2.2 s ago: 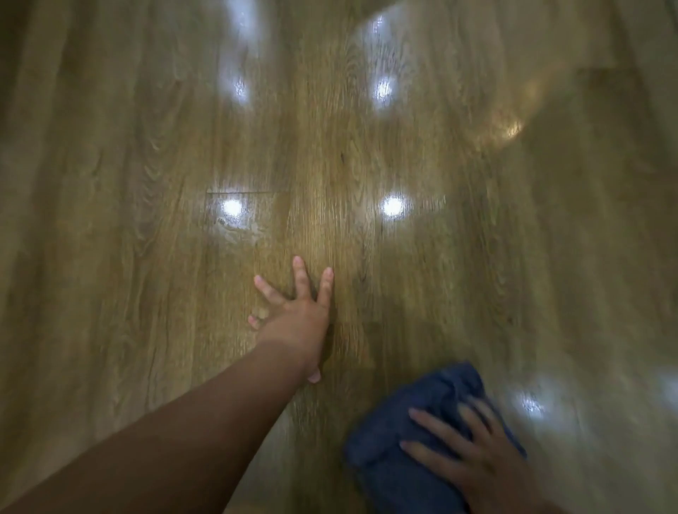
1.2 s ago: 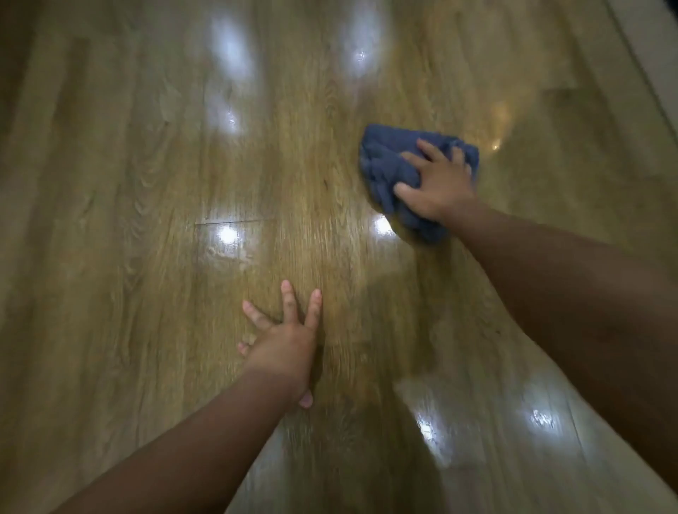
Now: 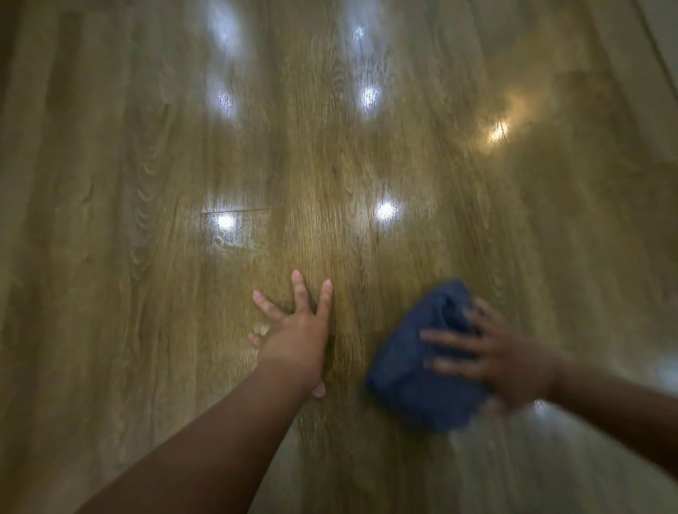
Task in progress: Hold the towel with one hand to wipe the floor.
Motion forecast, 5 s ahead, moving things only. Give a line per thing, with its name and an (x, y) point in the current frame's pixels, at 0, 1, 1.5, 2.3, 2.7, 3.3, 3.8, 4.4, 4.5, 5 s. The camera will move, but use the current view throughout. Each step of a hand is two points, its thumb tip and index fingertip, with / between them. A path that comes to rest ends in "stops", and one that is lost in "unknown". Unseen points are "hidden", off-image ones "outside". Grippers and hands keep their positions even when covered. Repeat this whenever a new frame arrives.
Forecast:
blue-gray towel: (432, 358) (396, 405) (328, 442) outside (488, 346) (440, 168) (428, 68) (447, 177) (446, 181) (445, 210)
left hand: (317, 391)/(326, 278) (297, 372)/(326, 277) (330, 345)/(328, 274) outside (484, 387)/(479, 325) (442, 198)/(427, 150) (432, 86)/(417, 50) (442, 212)/(431, 171) (439, 209)/(429, 170) (438, 238)/(423, 197)
right hand: (455, 400)/(423, 353) (379, 445)/(358, 409) (367, 495)/(327, 454) outside (465, 392)/(460, 339) (430, 206)/(417, 179) (418, 95)/(407, 71) (431, 224)/(422, 188) (426, 221)/(421, 185) (429, 242)/(426, 199)

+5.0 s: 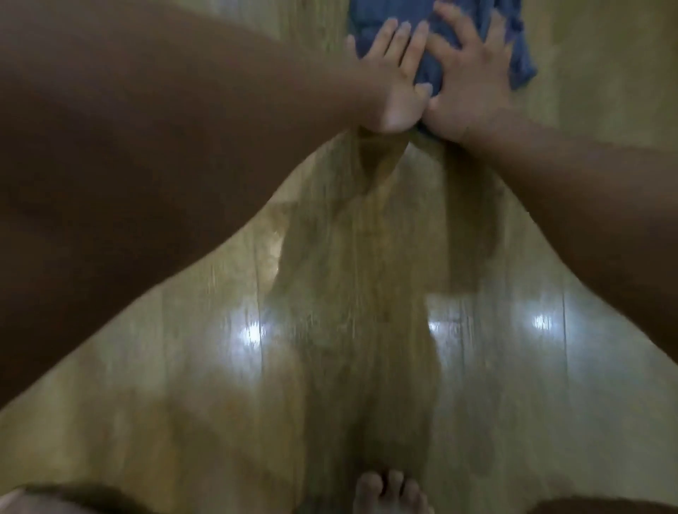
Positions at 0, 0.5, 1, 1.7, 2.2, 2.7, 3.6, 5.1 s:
blue-gray towel: (440, 45) (361, 306) (377, 281) (71, 241) (513, 172) (122, 145) (520, 101) (427, 7)
left hand: (426, 85)/(414, 30) (347, 358)/(338, 329) (315, 357)/(332, 314) (89, 321)/(68, 273) (487, 244)/(503, 182) (105, 223)/(93, 173) unknown
right hand: (415, 93)/(418, 35) (387, 345)/(356, 317) (340, 323)/(350, 285) (79, 295)/(66, 264) (504, 212)/(523, 170) (116, 195)/(99, 145) (508, 140)/(515, 98) (438, 41)/outside

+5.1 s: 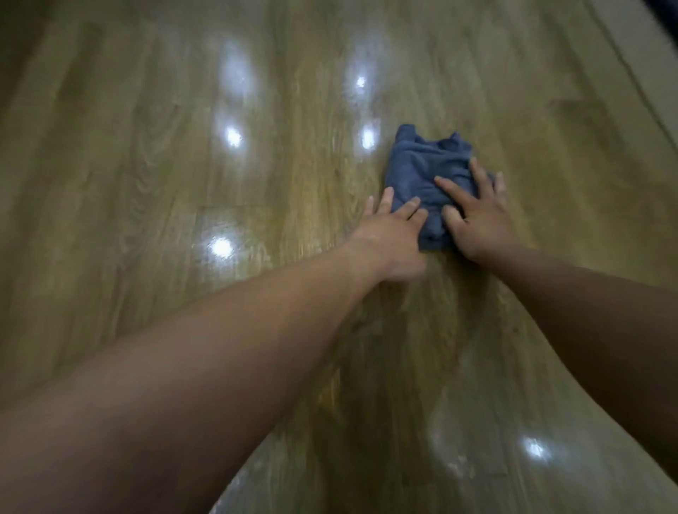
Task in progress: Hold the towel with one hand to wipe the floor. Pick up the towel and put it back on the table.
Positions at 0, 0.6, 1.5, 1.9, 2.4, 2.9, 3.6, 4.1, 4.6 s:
blue-gray towel: (436, 188) (266, 151) (146, 102) (464, 130) (122, 268) hidden hidden hidden hidden
left hand: (419, 255)/(423, 206) (228, 205)/(232, 169) (128, 225)/(109, 200) (130, 225)/(107, 203) (60, 237)/(64, 293) unknown
right hand: (445, 209)/(439, 181) (258, 164)/(268, 136) (127, 114)/(140, 84) (444, 136)/(468, 128) (145, 277)/(141, 252) unknown

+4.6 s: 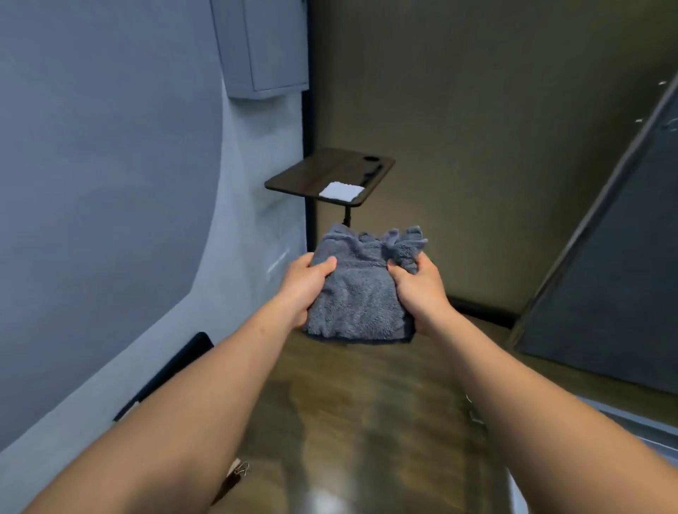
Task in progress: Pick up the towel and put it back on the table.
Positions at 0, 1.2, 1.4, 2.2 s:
blue-gray towel: (363, 286) (298, 167) (299, 182) (298, 176)
left hand: (337, 258)/(336, 258) (283, 153)/(283, 155) (286, 166)/(284, 169) (294, 158)/(290, 152)
right hand: (386, 259)/(386, 250) (310, 163)/(313, 155) (308, 174)/(313, 172) (312, 166)/(330, 151)

